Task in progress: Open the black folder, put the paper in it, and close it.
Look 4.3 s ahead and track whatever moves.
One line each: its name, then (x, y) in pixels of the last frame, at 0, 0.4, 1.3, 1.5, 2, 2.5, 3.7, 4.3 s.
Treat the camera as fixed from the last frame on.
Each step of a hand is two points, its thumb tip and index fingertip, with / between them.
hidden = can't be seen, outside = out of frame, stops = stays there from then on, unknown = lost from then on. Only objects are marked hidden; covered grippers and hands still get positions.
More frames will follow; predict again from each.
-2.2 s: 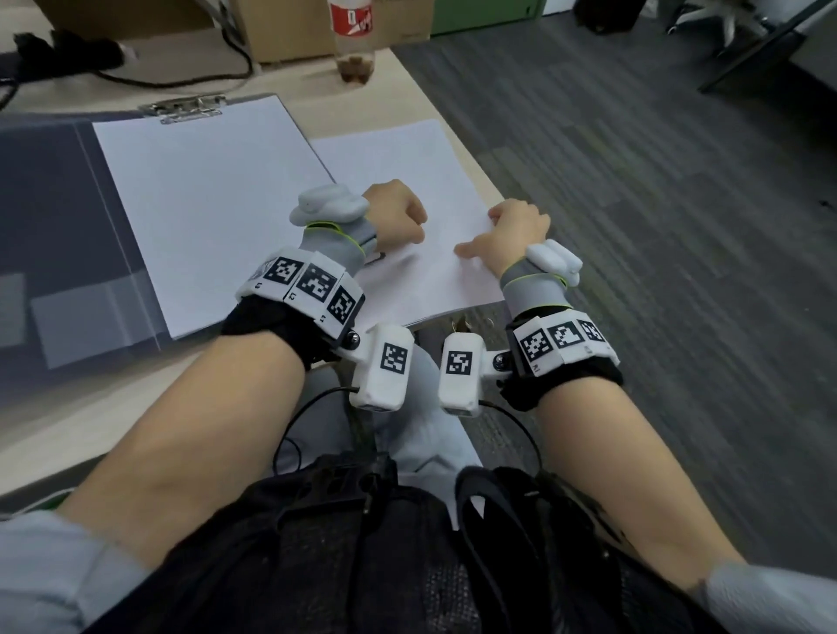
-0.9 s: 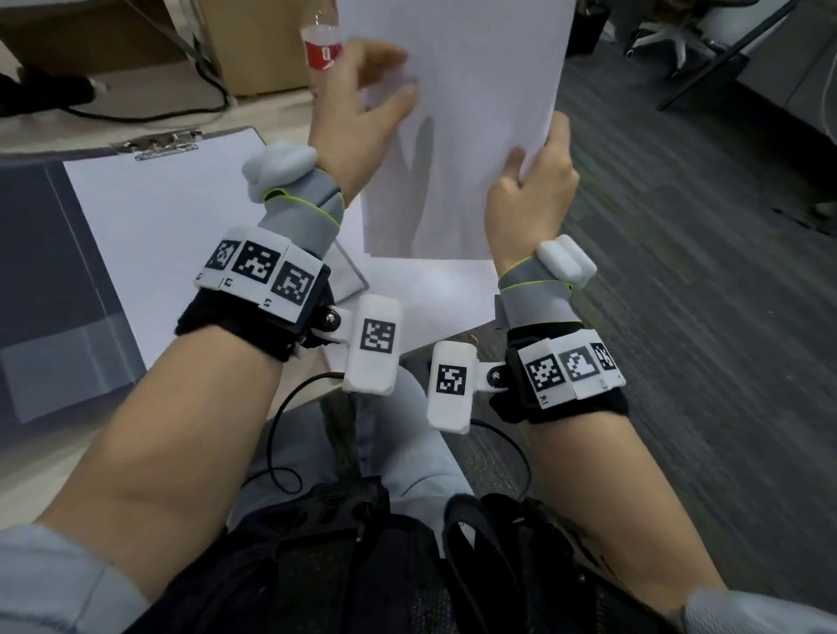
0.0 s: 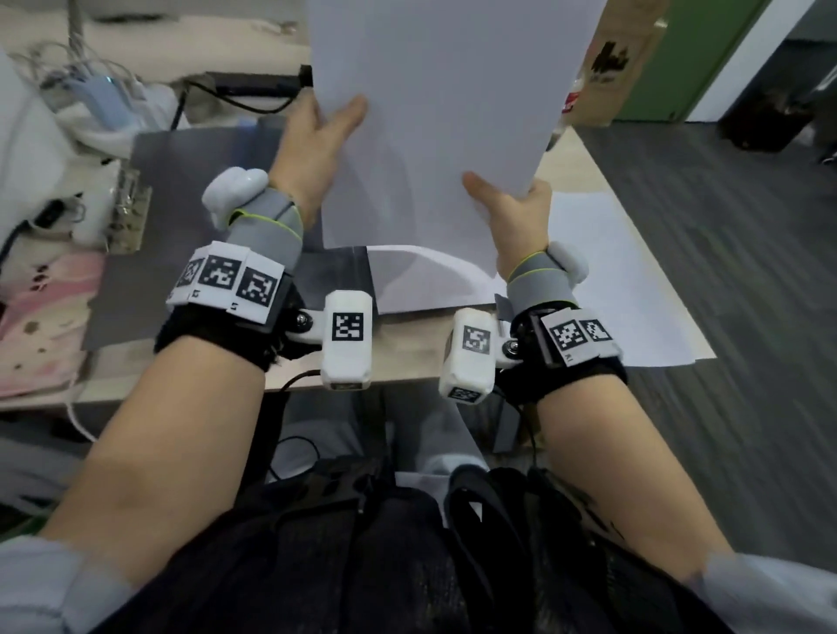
white paper sheets: (438, 105) (407, 96) (231, 204) (228, 207) (229, 210) (235, 219) (228, 225) (227, 224)
black folder: (337, 268) (337, 268) (337, 268) (337, 268) (316, 181) (308, 163) (319, 185) (319, 183)
left hand: (361, 108)/(354, 98) (344, 132)/(320, 111) (109, 242)/(116, 243) (124, 249)/(131, 239) (123, 260)/(140, 243) (142, 225)/(141, 214) (103, 214)/(130, 237) (119, 247)/(133, 247)
right hand: (459, 182)/(470, 173) (432, 176)/(447, 165) (276, 227)/(321, 224) (272, 225)/(323, 218) (269, 233)/(315, 223) (269, 239)/(325, 193) (221, 262)/(258, 186) (220, 263)/(257, 187)

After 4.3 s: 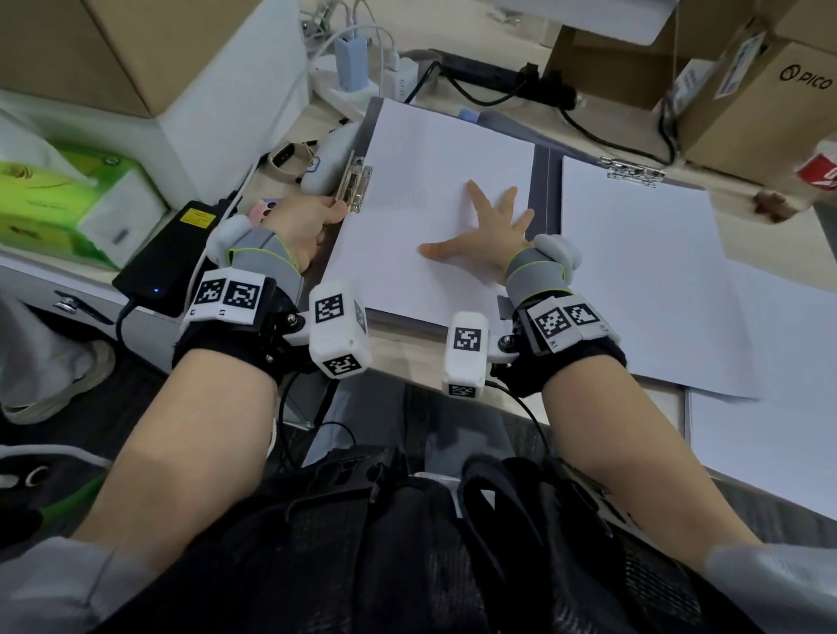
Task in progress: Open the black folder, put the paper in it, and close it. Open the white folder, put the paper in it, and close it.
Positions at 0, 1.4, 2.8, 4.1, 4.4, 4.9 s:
black folder: (547, 203) (682, 237) (574, 251) (600, 239) (611, 242) (603, 227)
stack of blue and gray folders: hidden (503, 334) (503, 334) (503, 334) (503, 334) (502, 315)
left hand: (339, 206)/(353, 211) (575, 259)/(571, 271) (417, 246)/(417, 216) (454, 229)/(453, 220) (438, 232)/(456, 225) (435, 219)/(444, 204)
right hand: (422, 250)/(472, 184) (743, 236)/(760, 221) (606, 277)/(642, 297) (639, 273)/(649, 290) (628, 269)/(658, 291) (605, 265)/(636, 291)

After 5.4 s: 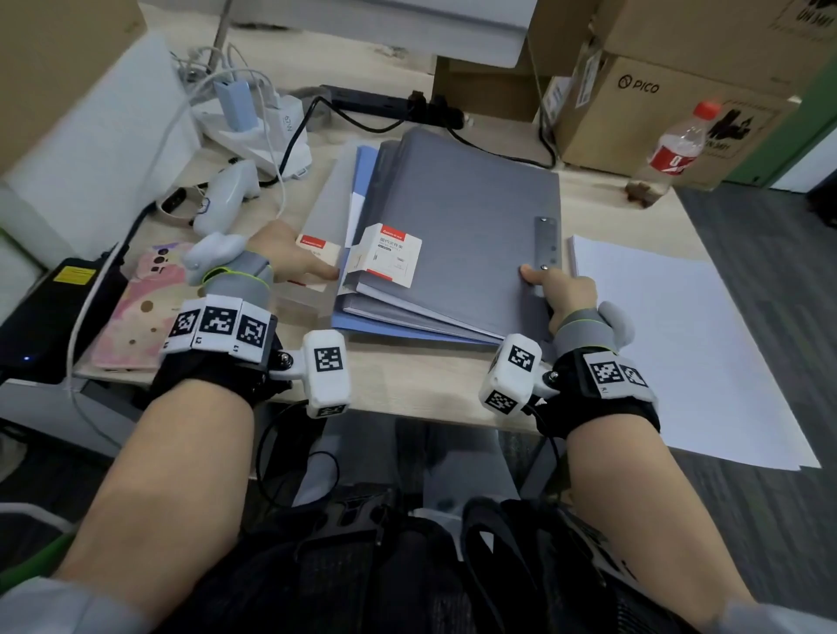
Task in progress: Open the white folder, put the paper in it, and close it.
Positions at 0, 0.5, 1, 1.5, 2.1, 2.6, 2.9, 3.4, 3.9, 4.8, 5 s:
black folder: (464, 233) (483, 227) (488, 230) (493, 232) (470, 271) (351, 327) stops
translucent white folder: (327, 222) (363, 282) (367, 274) (295, 116) (402, 81) (488, 221) (481, 244) (481, 242) (485, 240) (467, 242) (471, 248)
stack of blue and gray folders: (399, 327) (416, 289) (420, 289) (418, 289) (430, 354) (448, 358) stops
left hand: (340, 278)/(323, 266) (366, 272)/(344, 278) (358, 272)/(366, 270) (293, 182)/(262, 137) (360, 119)/(319, 59) (427, 241)/(429, 227) (425, 241)/(396, 240) (427, 222)/(378, 244) (424, 235)/(405, 248) (398, 247)/(398, 238) (420, 252)/(403, 248)
right hand: (519, 267)/(545, 285) (529, 263)/(551, 281) (524, 266)/(544, 281) (533, 274)/(548, 280) (521, 287)/(549, 296) (572, 254)/(578, 282) (551, 280)/(572, 294) (538, 271)/(565, 286) (538, 268)/(564, 281) (527, 274)/(554, 285) (540, 275)/(571, 288)

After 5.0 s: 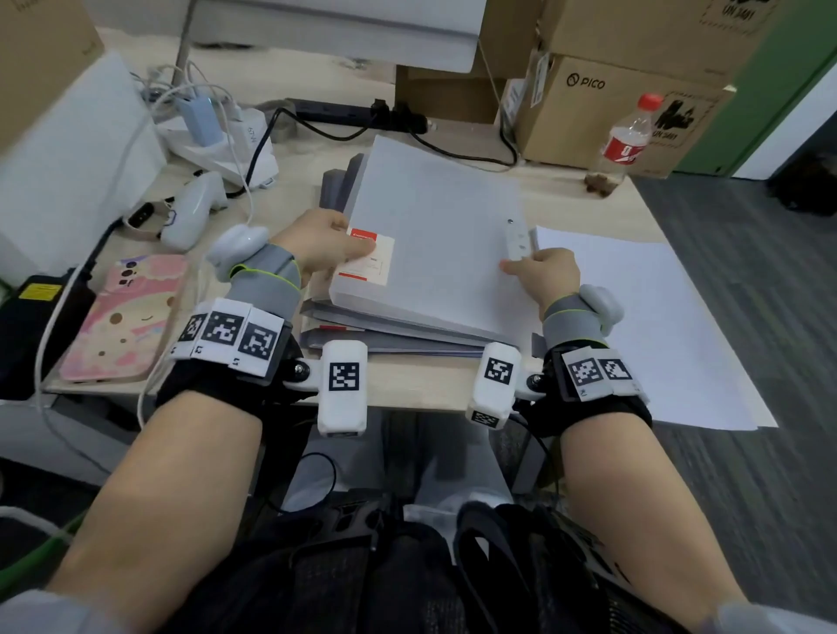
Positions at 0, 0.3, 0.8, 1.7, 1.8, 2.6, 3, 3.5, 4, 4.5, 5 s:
translucent white folder: (434, 242) (440, 232) (455, 199) (370, 212) (370, 219) (375, 212) (379, 231) (381, 229) (376, 231) (377, 232) (367, 237)
left hand: (383, 247)/(368, 246) (384, 235)/(369, 233) (447, 215)/(408, 219) (141, 209)/(140, 176) (148, 234)/(150, 196) (178, 186)/(189, 203) (193, 206)/(179, 201) (195, 151)/(201, 198) (218, 153)/(228, 166) (259, 161)/(228, 162) (411, 175)/(407, 174)
right hand: (502, 264)/(531, 273) (517, 233)/(532, 234) (558, 119)/(516, 113) (287, 238)/(339, 207) (286, 243)/(339, 208) (311, 238)/(358, 201) (318, 249)/(367, 206) (321, 250)/(369, 208) (322, 250)/(370, 207) (343, 233)/(376, 202) (431, 219)/(454, 194)

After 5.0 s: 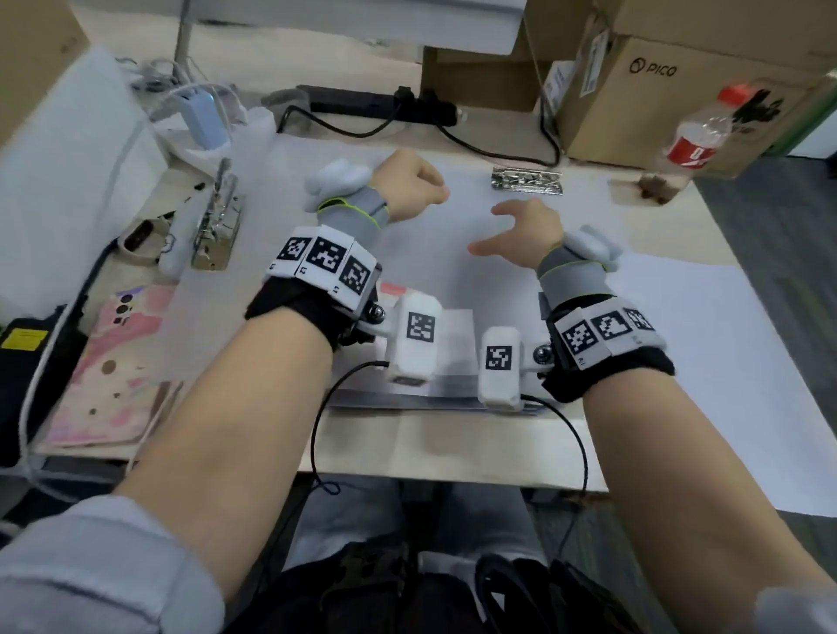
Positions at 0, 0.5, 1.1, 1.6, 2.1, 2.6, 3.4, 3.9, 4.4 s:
translucent white folder: (392, 261) (404, 269) (400, 276) (409, 270) (411, 273) (391, 283) stops
white paper sheets: (732, 366) (732, 366) (732, 366) (732, 366) (732, 366) (732, 366) (732, 366) (691, 364) (692, 346)
left hand: (445, 193)/(441, 189) (496, 175)/(495, 177) (491, 186)/(494, 183) (561, 155)/(567, 159) (529, 183)/(547, 179) (510, 265)/(531, 252) (670, 366)/(691, 362) (676, 373)/(679, 368) (724, 363)/(706, 368)
right hand: (466, 243)/(493, 210) (472, 257)/(496, 221) (485, 255)/(493, 225) (494, 252)/(498, 219) (487, 278)/(504, 235) (542, 294)/(548, 272) (721, 398)/(788, 410) (801, 421)/(793, 389) (762, 405)/(764, 382)

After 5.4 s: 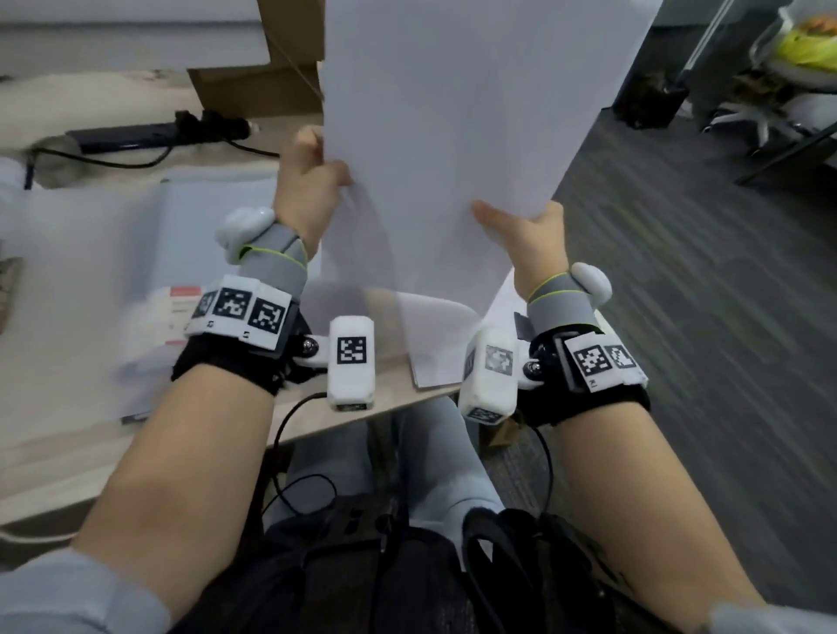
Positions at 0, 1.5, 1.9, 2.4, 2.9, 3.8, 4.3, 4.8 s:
white paper sheets: (451, 124) (359, 263) (359, 266) (354, 271) (355, 281) (370, 290) (373, 287) (354, 277)
left hand: (350, 181)/(354, 158) (269, 242)/(263, 234) (273, 239)/(274, 238) (289, 233)/(293, 214) (297, 223)/(307, 194) (302, 230)/(311, 200) (302, 228)/(311, 198) (309, 228)/(310, 211)
right hand: (470, 211)/(481, 196) (422, 235)/(426, 216) (431, 245)/(430, 243) (389, 221)/(386, 218) (328, 162)/(336, 161) (286, 188)/(310, 167) (297, 179)/(325, 162) (354, 190)/(352, 177)

